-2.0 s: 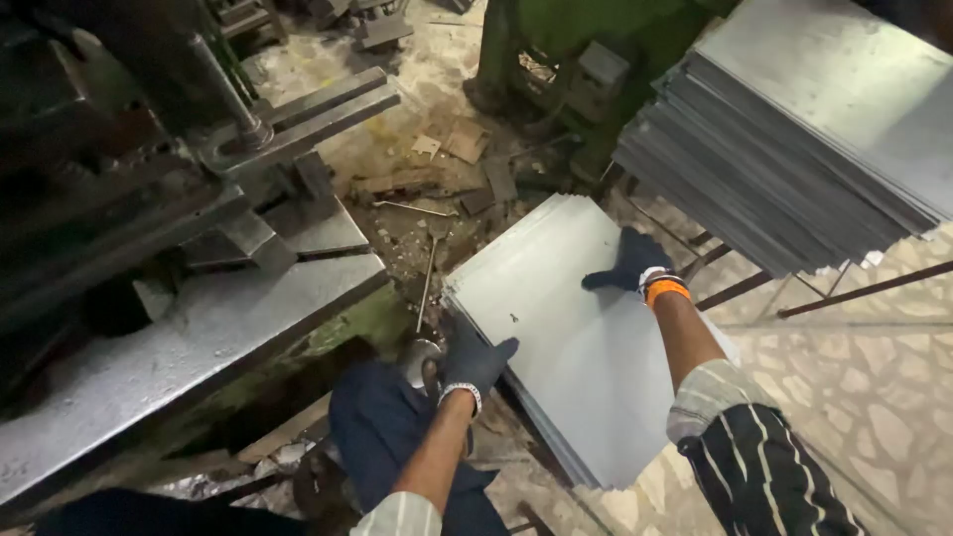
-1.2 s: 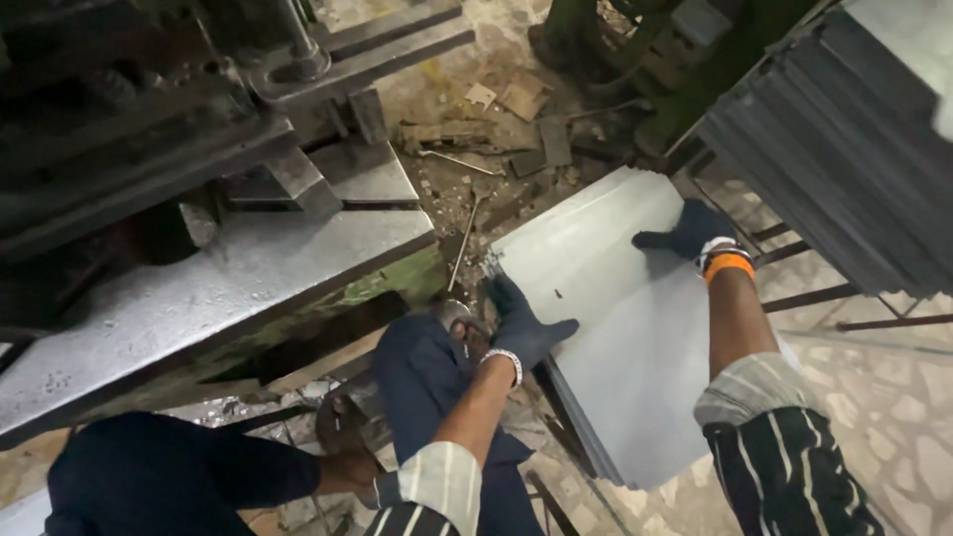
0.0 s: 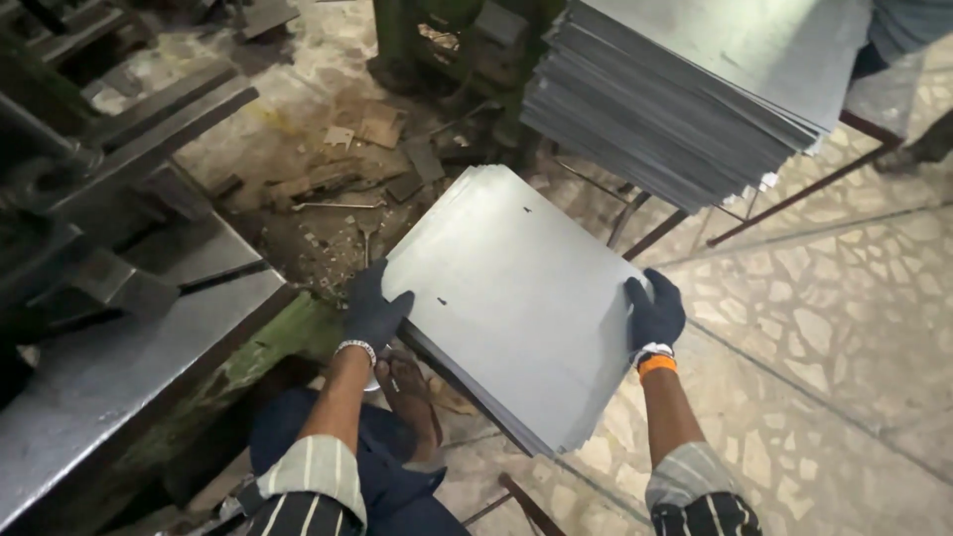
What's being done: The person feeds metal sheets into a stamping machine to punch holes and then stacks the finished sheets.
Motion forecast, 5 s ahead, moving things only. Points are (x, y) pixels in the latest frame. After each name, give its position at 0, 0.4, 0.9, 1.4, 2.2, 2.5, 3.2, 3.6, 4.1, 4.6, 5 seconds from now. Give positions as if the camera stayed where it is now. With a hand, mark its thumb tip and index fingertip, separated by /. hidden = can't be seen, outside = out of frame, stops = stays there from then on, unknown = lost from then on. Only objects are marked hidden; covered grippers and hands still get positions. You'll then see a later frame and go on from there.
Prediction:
punched metal sheet with keyholes: (514, 305) (508, 307) (504, 302) (500, 307) (456, 357) (456, 353) (480, 357) (459, 339) (476, 359) (456, 354) (434, 406)
punched metal sheet with keyholes: hidden hidden hidden hidden (543, 257) (543, 257) (586, 202) (525, 272) (478, 361) (466, 351) (365, 487)
left hand: (411, 297)/(381, 261) (419, 290)/(378, 261) (402, 286)/(354, 265) (377, 303)/(386, 304) (370, 342)/(370, 341) (390, 364)/(380, 353) (384, 353)/(382, 342) (393, 331)/(403, 326) (382, 341)/(388, 327) (314, 334)/(321, 311) (170, 420)/(204, 403)
right hand: (629, 282)/(648, 272) (611, 285)/(640, 278) (612, 284)/(638, 263) (562, 216)/(601, 180) (542, 182)/(567, 144) (486, 226)/(503, 170) (604, 141)/(614, 107) (538, 277)/(523, 266) (434, 410)/(440, 391) (535, 231)/(537, 200) (471, 290)/(463, 202)

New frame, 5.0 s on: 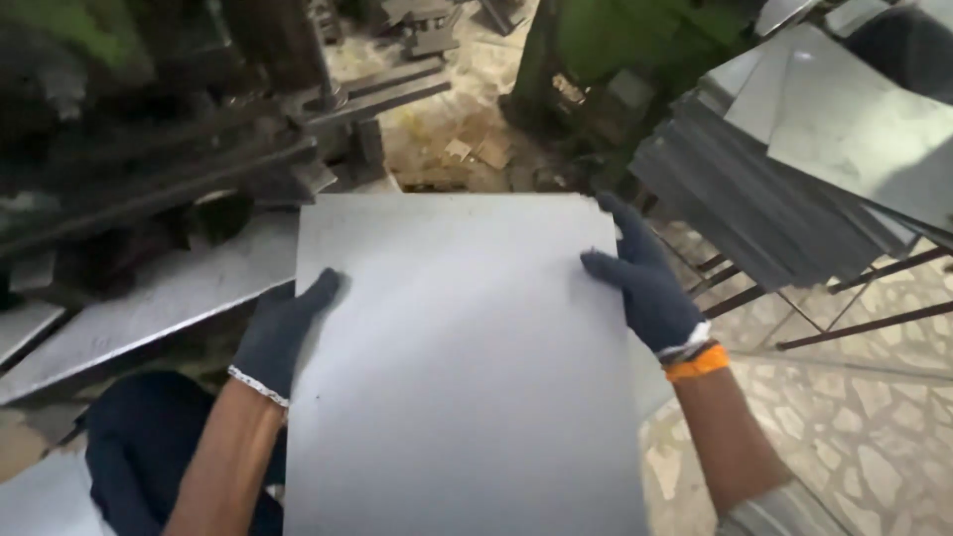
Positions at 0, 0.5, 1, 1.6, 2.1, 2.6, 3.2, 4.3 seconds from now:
punched metal sheet with keyholes: (511, 355) (472, 399) (466, 396) (453, 404) (462, 401) hidden hidden hidden
punched metal sheet with keyholes: (462, 372) (479, 396) (473, 390) (459, 403) (471, 398) (457, 397) stops
left hand: (342, 277)/(355, 281) (352, 275)/(328, 217) (368, 268)/(369, 248) (353, 273)/(348, 248) (352, 271)/(351, 251) (350, 264)/(350, 248) (343, 265)/(353, 245) (333, 246)/(343, 234)
right hand: (588, 259)/(598, 198) (566, 252)/(561, 230) (558, 254)/(553, 242) (543, 254)/(537, 239) (545, 235)/(540, 231) (542, 245)/(541, 241) (552, 262)/(549, 243) (563, 242)/(560, 236)

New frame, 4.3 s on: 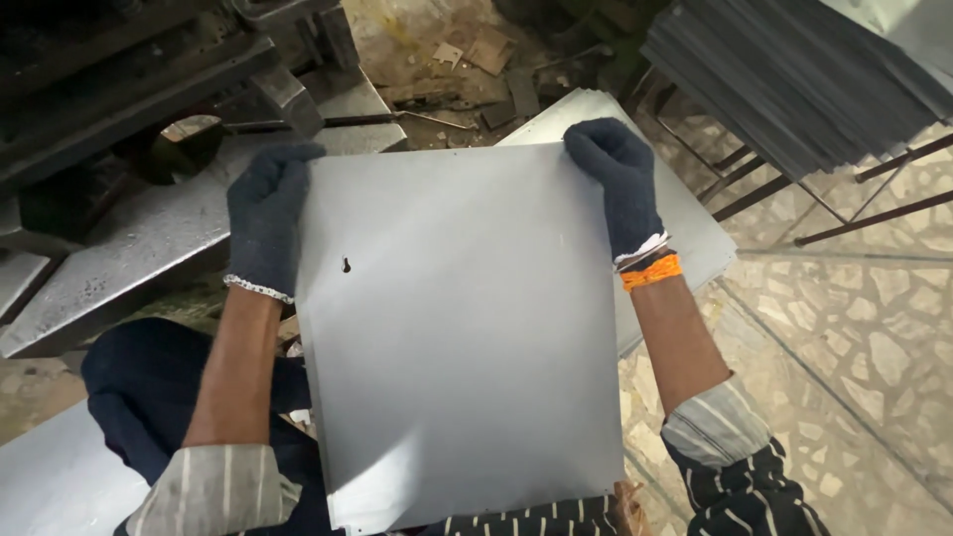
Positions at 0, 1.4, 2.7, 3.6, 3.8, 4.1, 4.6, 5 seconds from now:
punched metal sheet with keyholes: (465, 331) (460, 326) (424, 326) (415, 327) (417, 334) (429, 328) (427, 334) (420, 334)
left hand: (303, 170)/(313, 154) (294, 214)/(294, 170) (224, 239)/(227, 196) (214, 243)/(213, 201) (214, 242)/(210, 204) (221, 216)/(215, 185) (218, 217)/(224, 192) (205, 214)/(211, 192)
right hand: (574, 144)/(570, 137) (564, 150)/(557, 142) (465, 129)/(460, 120) (457, 130)/(462, 120) (470, 134)/(462, 110) (497, 118)/(486, 101) (500, 120)/(491, 108) (493, 122)/(487, 110)

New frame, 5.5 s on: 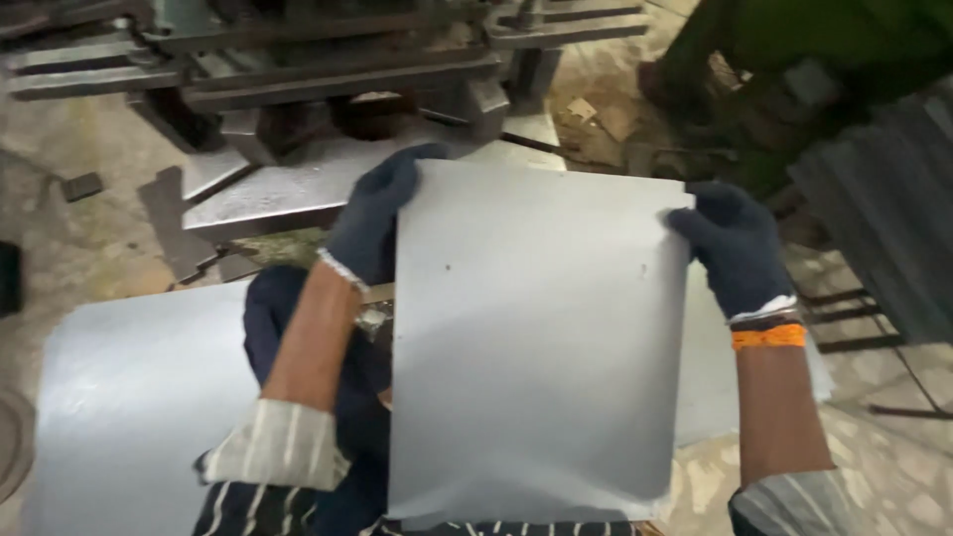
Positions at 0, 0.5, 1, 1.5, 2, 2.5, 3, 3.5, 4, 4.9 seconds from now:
punched metal sheet with keyholes: (539, 337) (542, 337) (553, 344) (558, 348) (563, 343) (551, 348) (546, 363) (537, 354) (531, 353) (541, 337)
left hand: (429, 172)/(442, 154) (436, 192)/(440, 157) (438, 196)/(446, 157) (437, 198)/(433, 135) (440, 210)/(444, 173) (433, 213)/(442, 177) (434, 221)/(438, 187) (424, 225)/(426, 194) (418, 229)/(421, 197) (411, 207)/(414, 175)
right hand: (673, 215)/(682, 195) (694, 216)/(700, 191) (708, 226)/(705, 186) (710, 226)/(709, 170) (708, 222)/(697, 185) (691, 226)/(693, 167) (674, 232)/(665, 194) (639, 229)/(633, 194) (631, 229)/(620, 194) (672, 207)/(662, 166)

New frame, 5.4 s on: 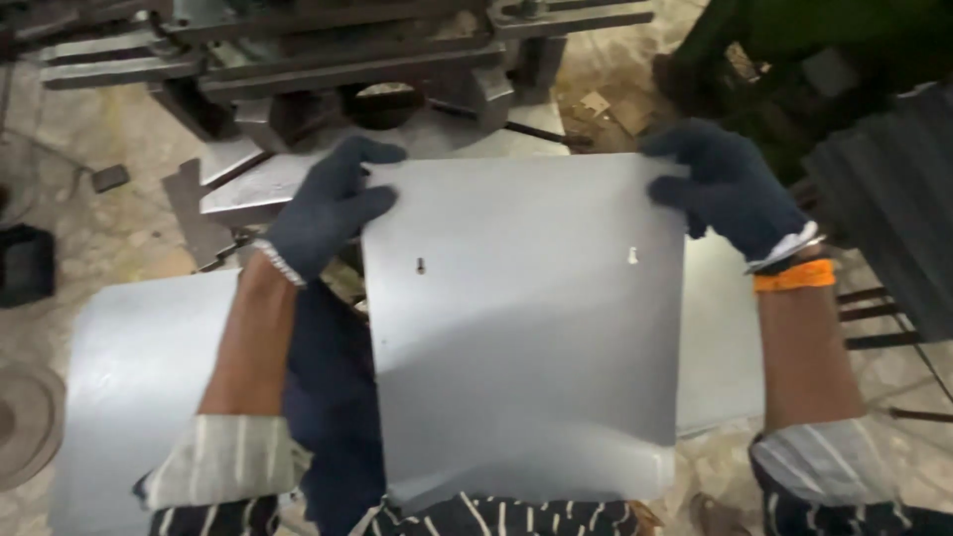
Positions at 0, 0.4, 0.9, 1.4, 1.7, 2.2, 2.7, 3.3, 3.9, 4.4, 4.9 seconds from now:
punched metal sheet with keyholes: hidden hidden hidden (521, 364) (496, 358) (518, 355) (532, 360) (550, 367) (719, 291) hidden hidden
punched metal sheet with keyholes: (526, 325) (510, 336) (505, 342) (577, 341) (711, 337) (579, 432) (492, 352) (534, 330) (735, 276) (705, 289) (703, 293)
left hand: (394, 198)/(399, 161) (382, 206)/(388, 166) (384, 209)/(390, 174) (404, 249)/(412, 234) (425, 261)/(420, 231) (396, 219)/(441, 219) (393, 238)/(414, 239) (445, 267)/(452, 251) (674, 256)/(612, 183) (623, 237)/(588, 183) (627, 245)/(603, 186)
right hand: (654, 193)/(648, 154) (650, 201)/(649, 163) (630, 203)/(635, 156) (672, 284)/(698, 276) (844, 201)/(838, 194) (502, 130)/(521, 135) (441, 257)/(460, 234) (645, 333)/(642, 320) (847, 288)/(884, 255) (740, 301)/(791, 274) (752, 304)/(817, 283)

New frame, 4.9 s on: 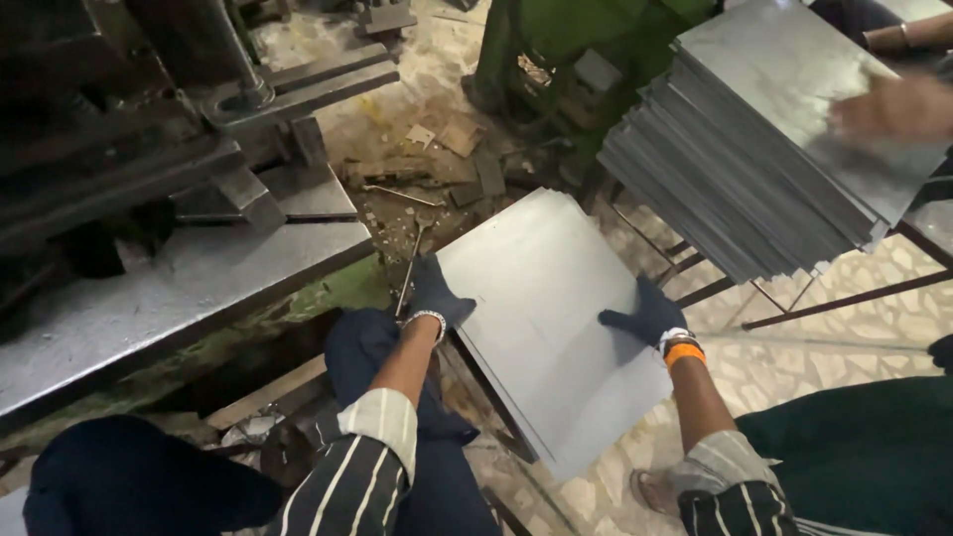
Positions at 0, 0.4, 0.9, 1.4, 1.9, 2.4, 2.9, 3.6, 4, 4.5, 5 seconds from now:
blank metal sheet with notched corners: (12, 515) (12, 515) (12, 515) (12, 515) (12, 515) (12, 515) (12, 515) (12, 515) (12, 515) outside outside
left hand: (474, 301)/(428, 253) (468, 299)/(442, 275) (485, 300)/(441, 285) (501, 317)/(457, 304) (492, 317)/(434, 283) (330, 269)/(336, 256) (24, 443)/(32, 418) outside outside outside outside
right hand: (599, 317)/(643, 272) (557, 344)/(609, 302) (502, 412)/(522, 360) (583, 269)/(622, 246) (594, 288)/(619, 247) (408, 268)/(418, 250) (237, 388)/(243, 381) outside outside outside outside

